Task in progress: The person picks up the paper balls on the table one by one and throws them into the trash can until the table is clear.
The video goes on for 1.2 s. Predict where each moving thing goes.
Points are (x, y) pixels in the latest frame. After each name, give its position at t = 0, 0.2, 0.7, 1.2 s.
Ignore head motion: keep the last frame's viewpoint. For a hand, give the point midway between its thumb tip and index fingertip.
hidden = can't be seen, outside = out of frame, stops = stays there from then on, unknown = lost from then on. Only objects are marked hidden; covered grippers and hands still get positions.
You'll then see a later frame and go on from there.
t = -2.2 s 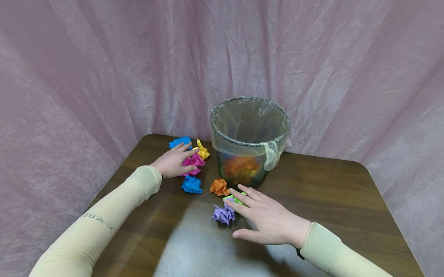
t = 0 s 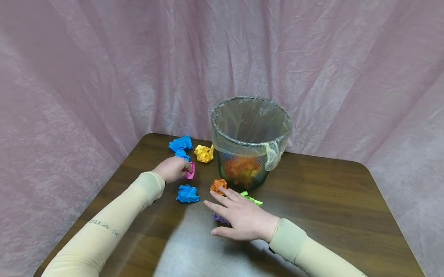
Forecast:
pink paper ball: (190, 170) (183, 168) (175, 161) hidden
left hand: (189, 174) (183, 171) (172, 165) unknown
right hand: (206, 215) (204, 214) (195, 211) unknown

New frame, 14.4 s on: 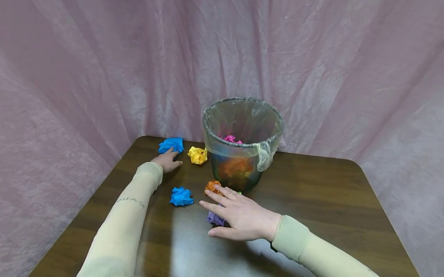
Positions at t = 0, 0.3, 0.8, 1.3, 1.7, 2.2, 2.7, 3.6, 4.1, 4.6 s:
large blue paper ball: (171, 145) (173, 146) (173, 157) (177, 164) (178, 167) (177, 173) (173, 176) (160, 166) (156, 158) hidden
left hand: (179, 156) (178, 158) (176, 168) (179, 160) (179, 166) (176, 170) (171, 173) (159, 163) (156, 156) unknown

